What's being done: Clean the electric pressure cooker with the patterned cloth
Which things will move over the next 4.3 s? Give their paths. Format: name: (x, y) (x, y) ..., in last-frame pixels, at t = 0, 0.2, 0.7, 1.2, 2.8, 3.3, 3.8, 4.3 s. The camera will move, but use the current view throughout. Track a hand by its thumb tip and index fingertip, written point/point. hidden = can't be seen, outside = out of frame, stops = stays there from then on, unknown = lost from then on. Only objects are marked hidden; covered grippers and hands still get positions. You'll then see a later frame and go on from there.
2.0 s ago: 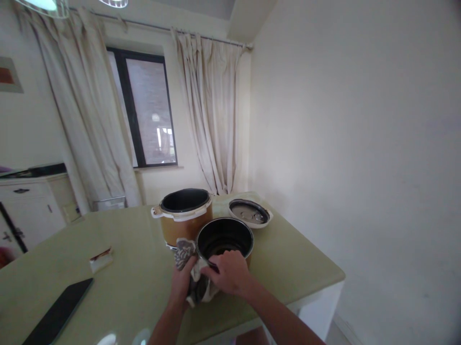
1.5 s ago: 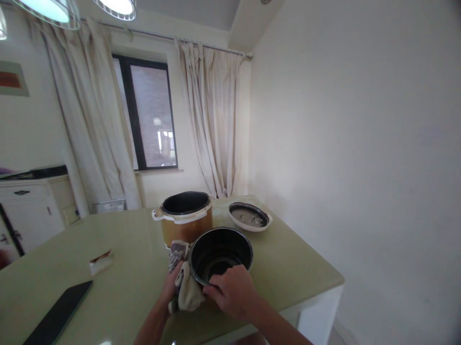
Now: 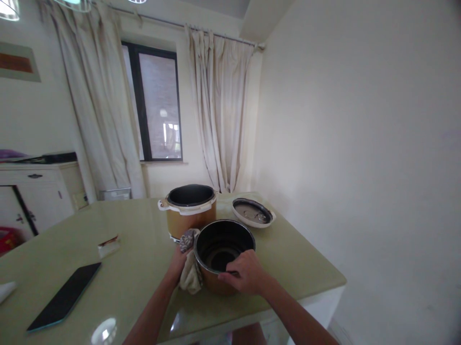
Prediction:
patterned cloth: (190, 265) (194, 271) (213, 286) (202, 276) (247, 303) (210, 306) (195, 280) hidden
black-lined inner pot: (225, 254) (226, 252) (226, 245) (224, 245) (208, 254) (212, 250) (228, 244) (222, 251)
left hand: (197, 244)/(195, 243) (191, 244)/(197, 246) (225, 292)/(220, 276) (204, 271)/(199, 257) (245, 297)/(248, 286) (199, 304)/(200, 280) (194, 272)/(195, 266) unknown
right hand: (219, 275)/(231, 278) (217, 273)/(229, 275) (216, 264)/(225, 267) (218, 271)/(226, 268) (201, 271)/(210, 278) (209, 269)/(219, 274) (198, 257)/(207, 255) (216, 273)/(224, 273)

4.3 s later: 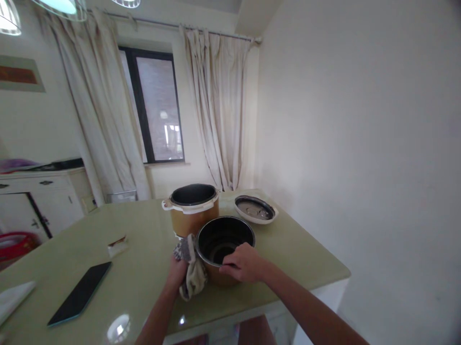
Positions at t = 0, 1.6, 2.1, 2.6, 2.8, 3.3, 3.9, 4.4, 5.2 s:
patterned cloth: hidden (199, 275) (191, 268) (203, 284) (206, 291) (186, 265) (223, 297) (194, 274) (197, 270)
right hand: (220, 269)/(228, 269) (214, 268)/(225, 267) (218, 276)/(229, 271) (219, 272)/(224, 267) (192, 275)/(208, 261) (218, 287)/(221, 274) (208, 274)/(220, 268) (226, 276)/(234, 269) (212, 292)/(223, 268)

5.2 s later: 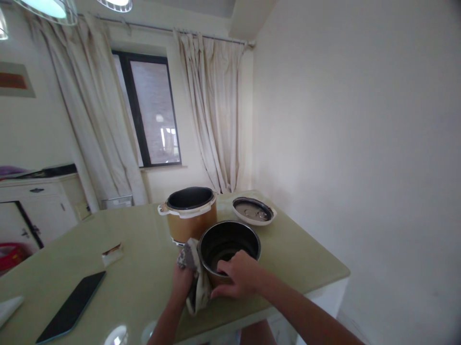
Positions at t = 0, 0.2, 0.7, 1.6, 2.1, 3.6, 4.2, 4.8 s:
patterned cloth: (195, 276) (193, 275) (209, 298) (215, 250) (219, 260) (221, 263) (219, 263) (236, 275)
black-lined inner pot: (230, 253) (227, 255) (228, 246) (226, 251) (217, 248) (232, 256) (235, 259) (228, 262)
left hand: (194, 256)/(194, 254) (192, 259)/(191, 255) (203, 281)/(201, 268) (211, 261)/(217, 242) (217, 279)/(224, 254) (215, 282)/(223, 256) (216, 279)/(224, 253) (224, 280)/(232, 285)
right hand: (211, 298)/(222, 272) (220, 284)/(228, 274) (223, 266)/(228, 272) (229, 244)/(236, 256) (223, 254)/(224, 250) (247, 248)/(245, 256) (252, 256)/(247, 257) (246, 254)/(241, 250)

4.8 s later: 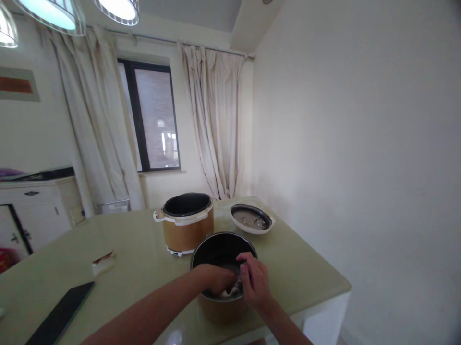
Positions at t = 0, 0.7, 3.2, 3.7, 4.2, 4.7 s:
patterned cloth: (232, 287) (237, 238) (192, 281) (191, 279) (189, 278) (213, 265)
black-lined inner pot: (224, 273) (227, 268) (275, 257) (272, 252) (269, 234) (267, 236)
pressure cooker lid: (252, 218) (252, 218) hidden (240, 206) stops
left hand: (219, 293)/(228, 298) (246, 267)/(251, 271) (183, 280)/(187, 262) (185, 277)/(186, 262) (184, 277)/(184, 265) unknown
right hand: (243, 265)/(237, 260) (234, 268)/(235, 277) unknown

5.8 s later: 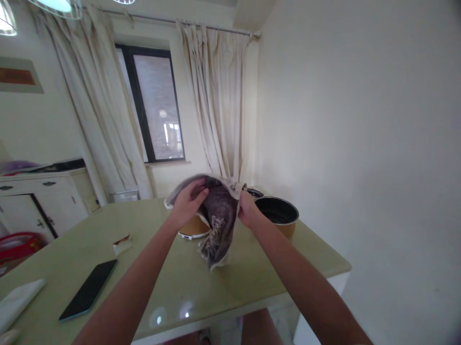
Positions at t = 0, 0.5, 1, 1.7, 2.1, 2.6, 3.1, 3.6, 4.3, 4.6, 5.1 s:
patterned cloth: (216, 213) (224, 224) (233, 238) (212, 230) (214, 223) (214, 217) (213, 207) (215, 216) (215, 263) (213, 261) (223, 257)
left hand: (211, 192)/(207, 183) (230, 227)/(238, 226) (225, 210)/(225, 203) (179, 195)/(174, 193) (180, 192)/(176, 179) (182, 186)/(180, 188) (179, 187)/(177, 179) (175, 188)/(174, 190) (177, 248)/(176, 245) (185, 262)/(181, 259) (175, 250)/(169, 244)

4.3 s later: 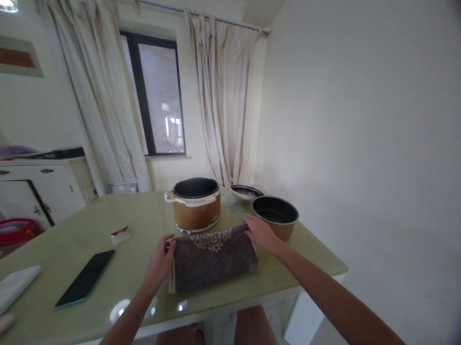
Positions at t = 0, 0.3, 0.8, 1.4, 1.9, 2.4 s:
patterned cloth: (213, 259) (211, 256) (221, 253) (230, 251) (261, 243) (212, 227)
gold pressure cooker body: (196, 204) (196, 204) (196, 204) (196, 205) (204, 227) (208, 233)
left hand: (175, 242)/(175, 239) (183, 257)/(179, 253) (174, 244)/(167, 238) (209, 204)/(201, 198) (208, 232)/(202, 223) (187, 196)/(186, 192)
right hand: (247, 234)/(243, 229) (211, 276)/(212, 256) (197, 260)/(196, 260) (223, 267)/(228, 243) (266, 243)/(265, 234) (200, 234)/(212, 224)

